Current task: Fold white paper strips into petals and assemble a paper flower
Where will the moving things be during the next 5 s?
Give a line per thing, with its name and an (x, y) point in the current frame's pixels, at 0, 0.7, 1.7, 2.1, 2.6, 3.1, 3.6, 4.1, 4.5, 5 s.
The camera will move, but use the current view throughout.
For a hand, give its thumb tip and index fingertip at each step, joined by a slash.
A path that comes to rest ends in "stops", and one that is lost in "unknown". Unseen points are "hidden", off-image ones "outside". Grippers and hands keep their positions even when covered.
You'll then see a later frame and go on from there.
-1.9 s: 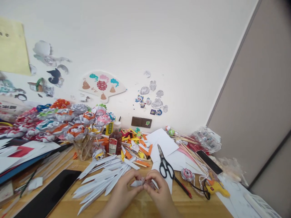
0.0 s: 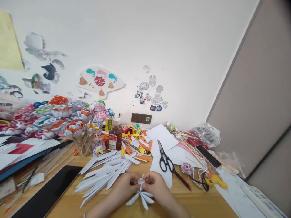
white folded paper flower: (141, 191) (142, 194) (142, 191) (141, 190) (143, 192) (141, 189) (144, 188) (143, 185) (145, 191) (143, 192)
wooden skewer: (142, 156) (142, 156) (142, 156) (142, 156) (142, 156) (142, 156) (142, 156) (156, 151) (171, 145) (175, 180)
left hand: (140, 187)/(141, 187) (141, 188)/(143, 192) (139, 189)/(141, 193) (138, 189)/(140, 194) (137, 190)/(139, 193) (136, 190)/(140, 188) (139, 185)/(142, 187) stops
right hand: (141, 187)/(143, 182) (143, 188)/(141, 184) (147, 189)/(142, 189) (146, 188)/(141, 189) (142, 191)/(141, 188) (148, 191)/(141, 190) (149, 162)/(146, 159) unknown

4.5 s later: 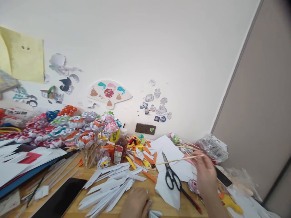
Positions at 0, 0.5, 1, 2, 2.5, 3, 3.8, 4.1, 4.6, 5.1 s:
white folded paper flower: (152, 211) (150, 212) (152, 216) outside (151, 213) (151, 212) (150, 212) stops
wooden skewer: (180, 159) (185, 200) (184, 203) (185, 213) (188, 208) (188, 210) (181, 212) stops
left hand: (147, 200)/(148, 206) (147, 201)/(146, 204) (150, 202)/(150, 207) (151, 200)/(148, 207) (150, 199)/(147, 206) (150, 199)/(146, 207) (150, 198)/(147, 205) (150, 198)/(150, 200) (148, 196)/(147, 203) (147, 194)/(146, 203)
right hand: (198, 157)/(194, 156) (154, 196)/(153, 202) (152, 201)/(153, 210) (154, 200)/(152, 208) (160, 192)/(158, 195) (162, 192)/(158, 195) (153, 197)/(149, 202) (153, 200)/(150, 202) stops

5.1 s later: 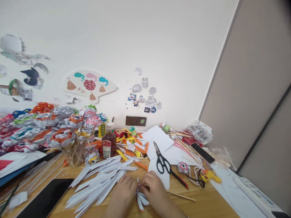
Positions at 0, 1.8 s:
left hand: (137, 183)/(137, 191) (140, 192)/(138, 192)

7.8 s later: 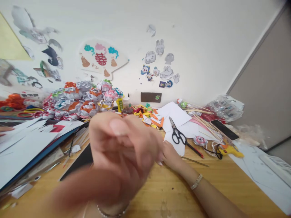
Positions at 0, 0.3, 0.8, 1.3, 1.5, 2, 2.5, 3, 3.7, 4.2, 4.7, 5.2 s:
white folded paper flower: hidden (154, 154) (153, 152) (155, 146) (160, 148) (157, 147) (157, 146) (157, 146) (157, 159) stops
right hand: (159, 150)/(156, 152) (159, 149)/(155, 150) (163, 143)/(161, 146) (159, 143)/(159, 139) (159, 144)/(159, 138) (160, 148)/(157, 144) (160, 146)/(158, 145) (161, 146)/(158, 145) (162, 146)/(160, 143) (221, 130)/(224, 129) (233, 127)/(228, 128) (227, 128)/(224, 128)

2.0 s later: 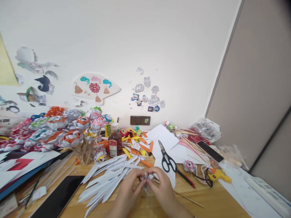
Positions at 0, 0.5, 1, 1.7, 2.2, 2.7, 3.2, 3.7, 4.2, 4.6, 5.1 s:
white folded paper flower: (147, 179) (146, 177) (147, 178) (146, 196) (146, 198) (146, 198) (146, 199) (147, 202) (143, 198) (145, 194) (149, 189)
left hand: (145, 179)/(145, 180) (143, 177)/(146, 176) (145, 178)/(145, 178) (147, 181)/(142, 185) (147, 186)/(142, 187) (148, 185)/(142, 188) (148, 184)/(143, 187) (149, 184)/(142, 187) (148, 183)/(143, 185) (148, 178)/(144, 183) (149, 180)/(145, 183)
right hand: (150, 180)/(147, 175) (149, 177)/(147, 177) (150, 178)/(147, 177) (152, 178)/(150, 173) (209, 152)/(212, 151) (218, 149)/(215, 150) (214, 150)/(211, 150) (174, 151)/(169, 150) (150, 177)/(151, 185) (148, 188)/(149, 196) (152, 185)/(150, 182)

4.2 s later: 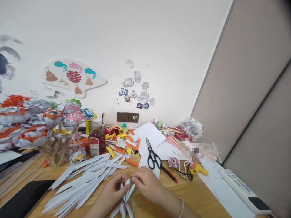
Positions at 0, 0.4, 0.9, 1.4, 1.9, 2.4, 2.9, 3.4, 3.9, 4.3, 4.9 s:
white folded paper flower: (125, 200) (127, 196) (131, 190) (133, 193) (133, 193) (134, 196) (133, 196) (134, 197) (134, 199) (131, 196) (132, 197)
left hand: (131, 183)/(126, 186) (131, 179)/(126, 184) (132, 180)/(128, 184) (132, 180)/(127, 185) (132, 181)/(126, 187) (132, 182)/(126, 188) (132, 182)/(127, 189) (132, 183)/(127, 189) (133, 185)/(127, 189) (133, 183)/(128, 187) (134, 185)/(132, 188)
right hand: (133, 177)/(134, 186) (130, 189)/(130, 199) (135, 186)/(133, 182) (169, 149)/(167, 146) (201, 150)/(199, 145) (197, 150)/(195, 147) (202, 151)/(199, 150) (202, 152)/(199, 151) (168, 152)/(163, 148) (134, 187)/(131, 183) (136, 190)/(133, 184)

